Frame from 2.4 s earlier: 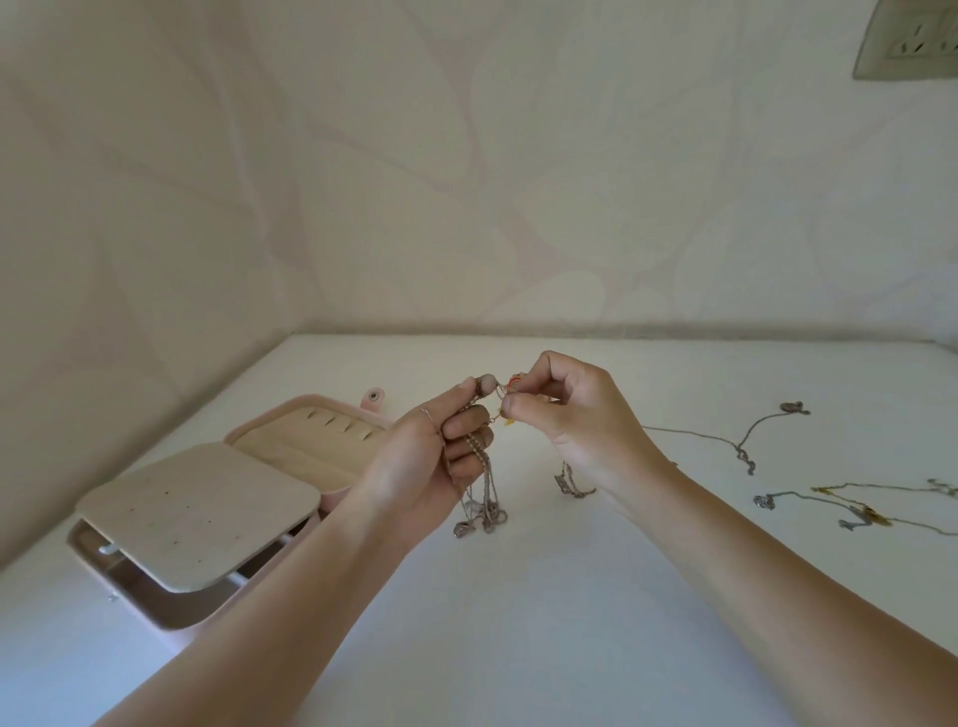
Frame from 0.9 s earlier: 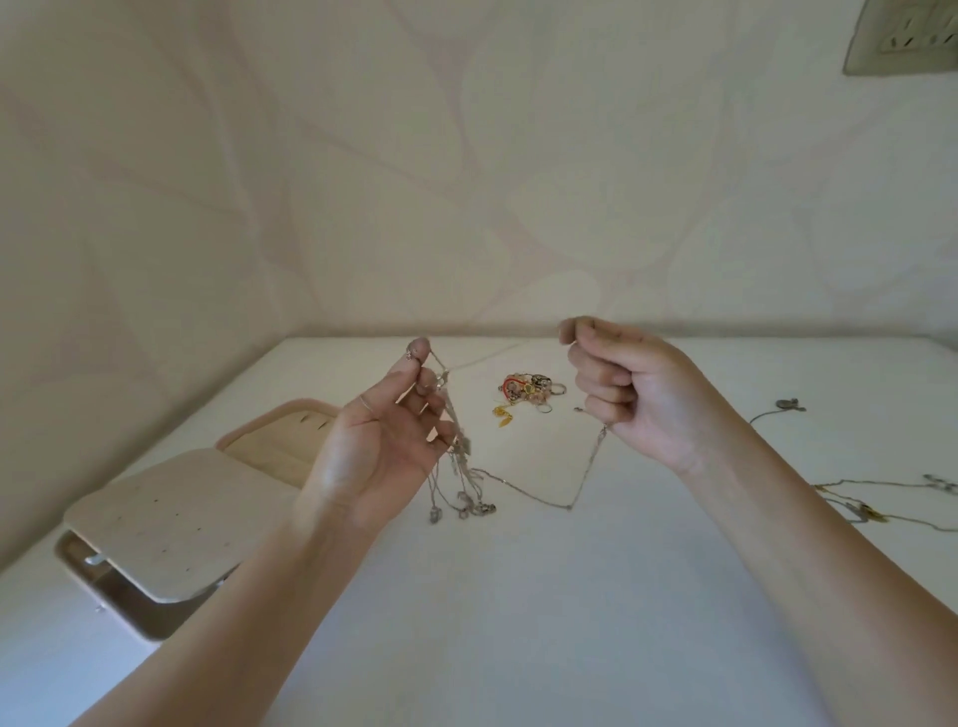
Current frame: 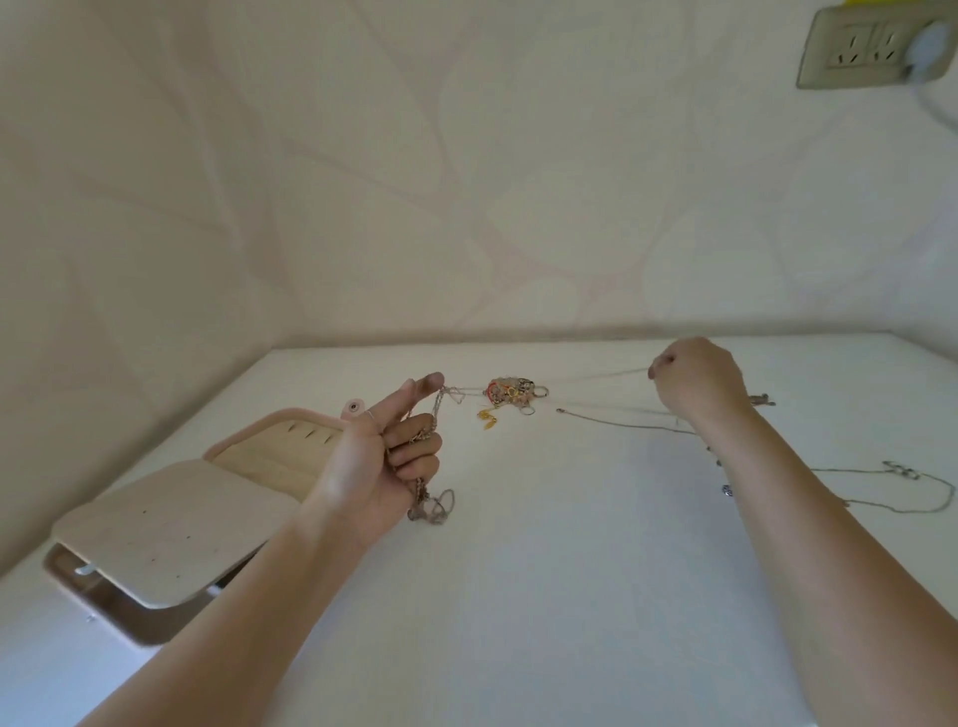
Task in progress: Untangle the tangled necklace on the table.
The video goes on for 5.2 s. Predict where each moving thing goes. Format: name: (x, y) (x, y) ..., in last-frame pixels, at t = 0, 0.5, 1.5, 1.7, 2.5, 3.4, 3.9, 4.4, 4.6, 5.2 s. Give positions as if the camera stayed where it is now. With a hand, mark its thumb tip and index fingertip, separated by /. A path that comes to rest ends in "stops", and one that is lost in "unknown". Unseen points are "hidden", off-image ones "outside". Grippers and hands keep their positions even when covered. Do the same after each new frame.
tangled bunch of thin necklaces: (437, 442) (450, 450) (452, 443) (448, 442) (414, 436) (457, 454) (459, 442) (520, 419) (572, 420) (636, 411)
left hand: (421, 386)/(441, 384) (442, 406)/(463, 389) (443, 395)/(464, 377) (452, 398)/(457, 366) (406, 387)/(419, 353) (468, 403)/(489, 376) (452, 394)/(475, 372) (443, 377)/(468, 395) (398, 372)/(409, 401) (394, 420)/(406, 453)
right hand: (674, 361)/(661, 379) (712, 395)/(703, 401) (490, 411)/(477, 414) (486, 432)/(473, 433) (650, 337)/(641, 371) (471, 414)/(476, 394) (494, 403)/(490, 397) (538, 360)/(540, 356) (576, 333)/(588, 326) (684, 326)/(689, 322)

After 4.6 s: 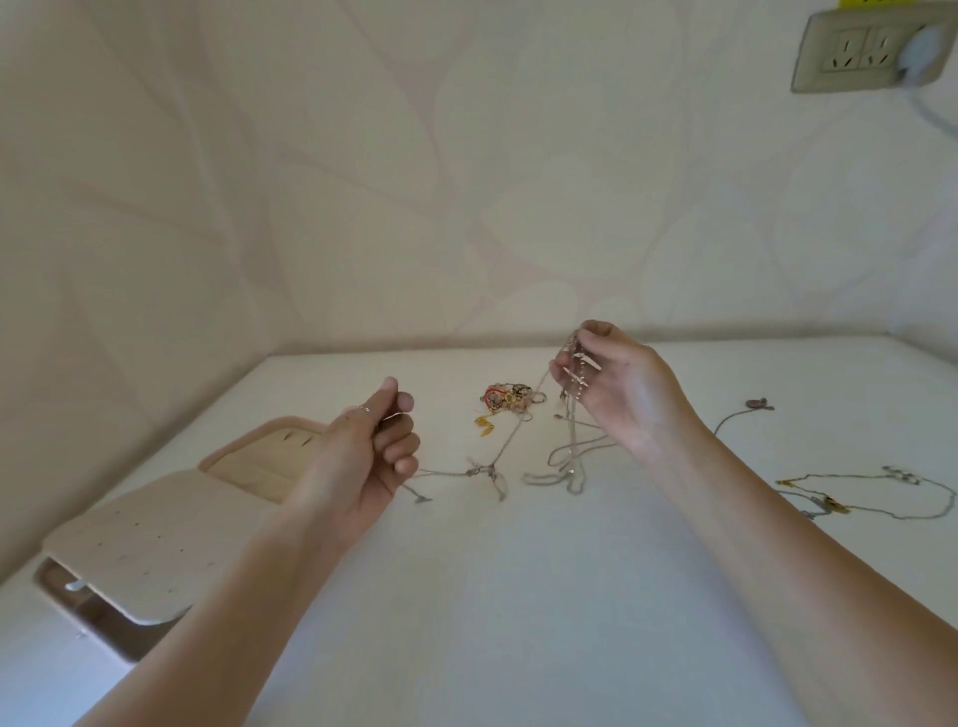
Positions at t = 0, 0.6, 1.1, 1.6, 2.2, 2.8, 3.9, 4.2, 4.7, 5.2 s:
tangled bunch of thin necklaces: (569, 427) (634, 417) (639, 425) (554, 456) (583, 468) (564, 472) (512, 520) (542, 505) (529, 524) (541, 529)
dark silver chain necklace: hidden (434, 488) (353, 561) (332, 555) stops
left hand: (393, 380)/(404, 410) (389, 428)/(402, 462) (382, 500)/(395, 507) (528, 456)/(520, 429) (525, 469)/(524, 481) (537, 445)/(542, 472) (484, 448)/(502, 437) (517, 507)/(536, 486) (532, 567)/(512, 476) (528, 600)/(551, 517)
right hand: (573, 339)/(584, 333) (681, 331)/(686, 327) (668, 316)/(678, 318) (498, 423)/(494, 450) (530, 417)/(517, 416) (514, 443)/(504, 460) (657, 344)/(629, 355) (662, 365)/(627, 356) (708, 366)/(677, 364) (689, 361)/(676, 365)

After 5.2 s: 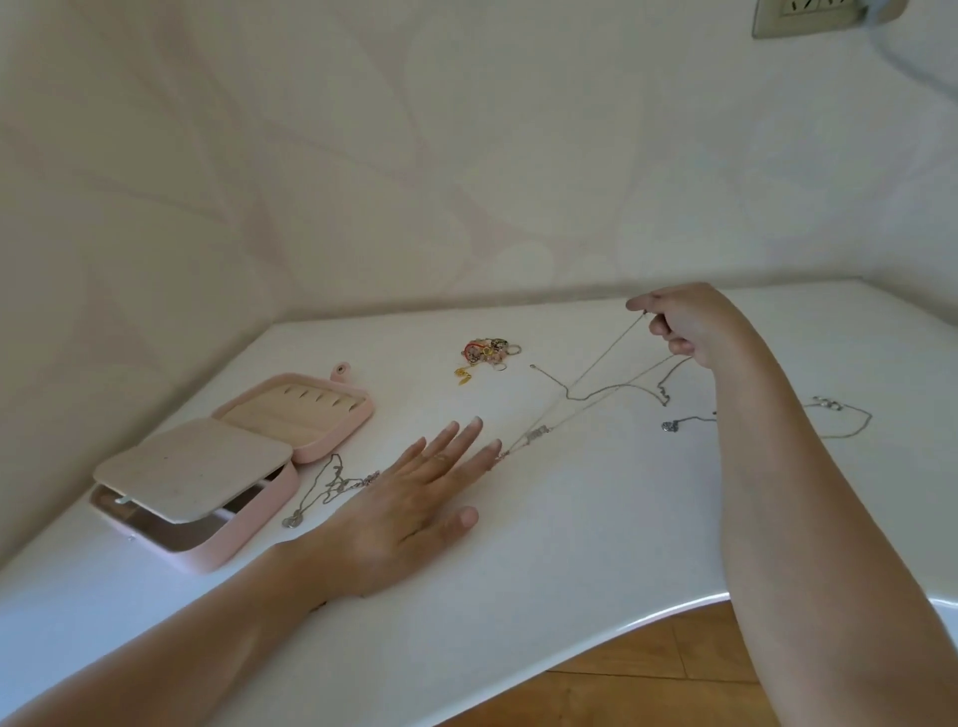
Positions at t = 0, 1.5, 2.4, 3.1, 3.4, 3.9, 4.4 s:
tangled bunch of thin necklaces: (501, 457) (445, 458) (435, 461) (433, 457) (423, 455) (428, 456) (420, 449)
left hand: (477, 504)/(502, 442) (437, 388)/(456, 413) (471, 410)/(474, 420) (459, 395)/(453, 409) (422, 368)/(428, 390) (424, 366)/(435, 374) (411, 388)/(421, 341)
right hand: (641, 309)/(633, 313) (475, 433)/(474, 424) (480, 395)/(483, 387) (465, 399)/(466, 398) (469, 420)/(473, 412) (467, 424)/(465, 421) (478, 411)/(470, 419)

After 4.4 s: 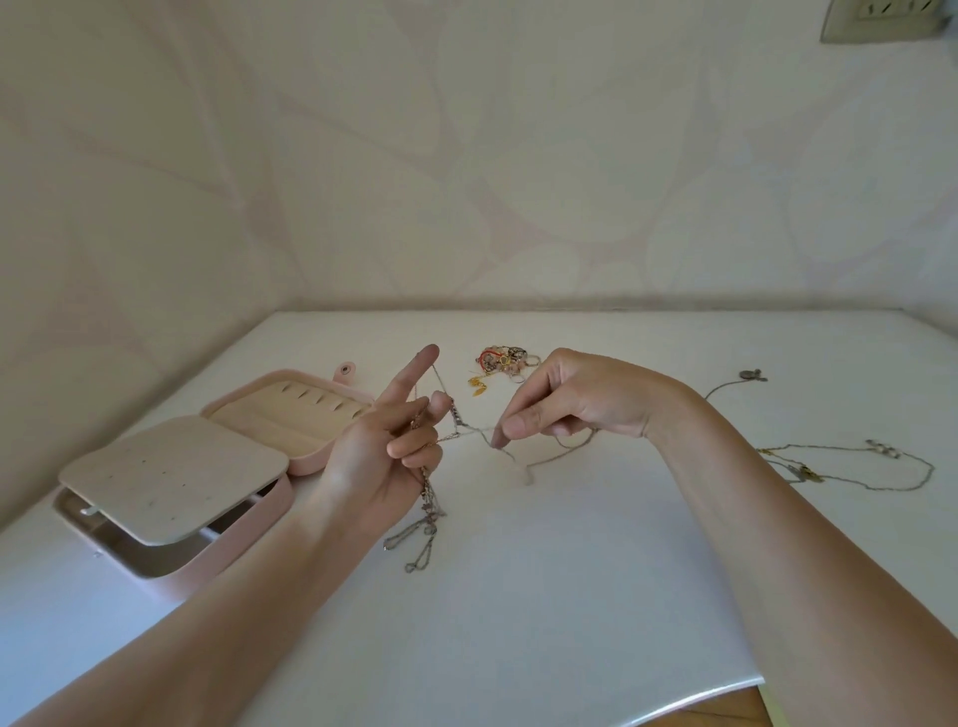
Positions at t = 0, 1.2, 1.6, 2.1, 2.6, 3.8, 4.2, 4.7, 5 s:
tangled bunch of thin necklaces: (434, 472) (448, 449) (431, 414) (398, 402) (439, 406) (436, 473) (442, 472) (415, 467) (404, 464)
left hand: (427, 401)/(442, 350) (421, 368)/(470, 339) (344, 321)/(432, 320) (309, 299)/(388, 294) (369, 328)/(434, 329) (405, 333)/(487, 364) (383, 315)/(472, 350) (371, 306)/(466, 332) (345, 291)/(453, 322)
right hand: (503, 435)/(494, 443) (498, 389)/(487, 398) (555, 318)/(552, 337) (618, 285)/(609, 295) (645, 338)/(636, 345) (440, 479)/(451, 474) (460, 454)/(473, 456) (408, 485)/(420, 476) (430, 463)/(426, 457)

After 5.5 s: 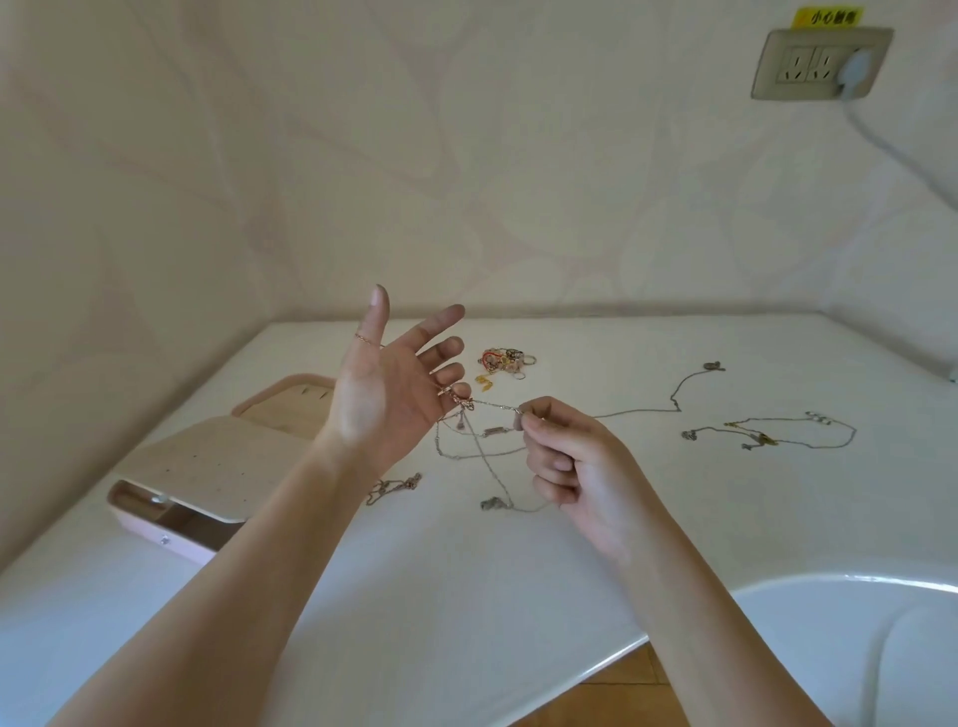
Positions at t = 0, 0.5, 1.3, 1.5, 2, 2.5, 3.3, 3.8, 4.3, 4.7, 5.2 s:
tangled bunch of thin necklaces: (469, 423) (486, 431) (539, 413) (542, 408) (530, 389) (554, 430) (571, 474) (550, 486) (568, 475) (584, 481) (585, 492)
left hand: (382, 285)/(471, 313) (425, 306)/(482, 353) (446, 334)/(524, 421) (396, 321)/(512, 393) (386, 314)/(392, 356) (469, 397)/(496, 439) (534, 542)/(560, 516) (418, 541)/(450, 559) (615, 538)/(594, 458) (628, 584)/(634, 502) (622, 607)/(633, 519)
right hand: (520, 423)/(523, 435) (612, 388)/(607, 397) (744, 359)/(734, 364) (751, 361)/(742, 366) (737, 385)/(725, 387) (748, 368)/(750, 372) (748, 428)/(740, 424) (637, 484)/(580, 470) (628, 484)/(609, 451) (658, 475)/(645, 439) (641, 473)/(625, 454)

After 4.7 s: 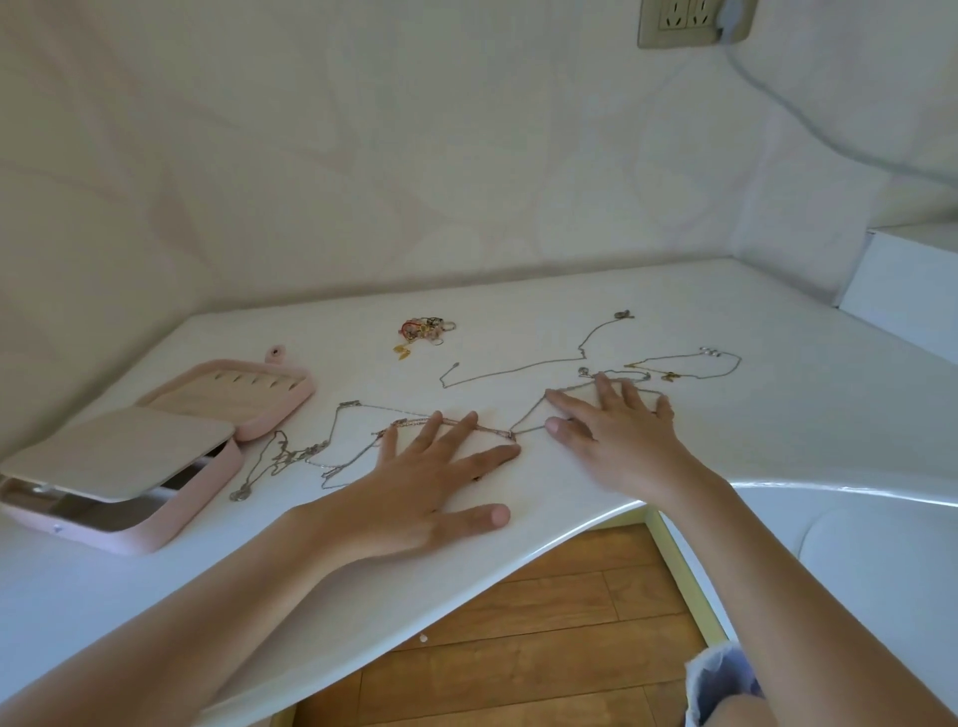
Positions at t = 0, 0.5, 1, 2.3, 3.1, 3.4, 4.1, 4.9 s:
tangled bunch of thin necklaces: (479, 429) (476, 438) (476, 439) (455, 432) (412, 421) (412, 419) (412, 382) (457, 428)
silver pendant necklace: hidden hidden hidden (620, 398) (589, 393) stops
left hand: (506, 514)/(521, 442) (498, 534)/(516, 457) (512, 521)/(514, 437) (467, 375)/(469, 406) (398, 331)/(423, 349) (378, 303)/(406, 329) (287, 279)/(316, 290) (366, 359)/(367, 350)
right hand: (550, 417)/(545, 386) (535, 416)/(521, 401) (517, 431)/(518, 438) (491, 402)/(492, 394) (501, 369)/(492, 367) (405, 401)/(398, 395) (509, 301)/(499, 319) (517, 350)/(509, 360)

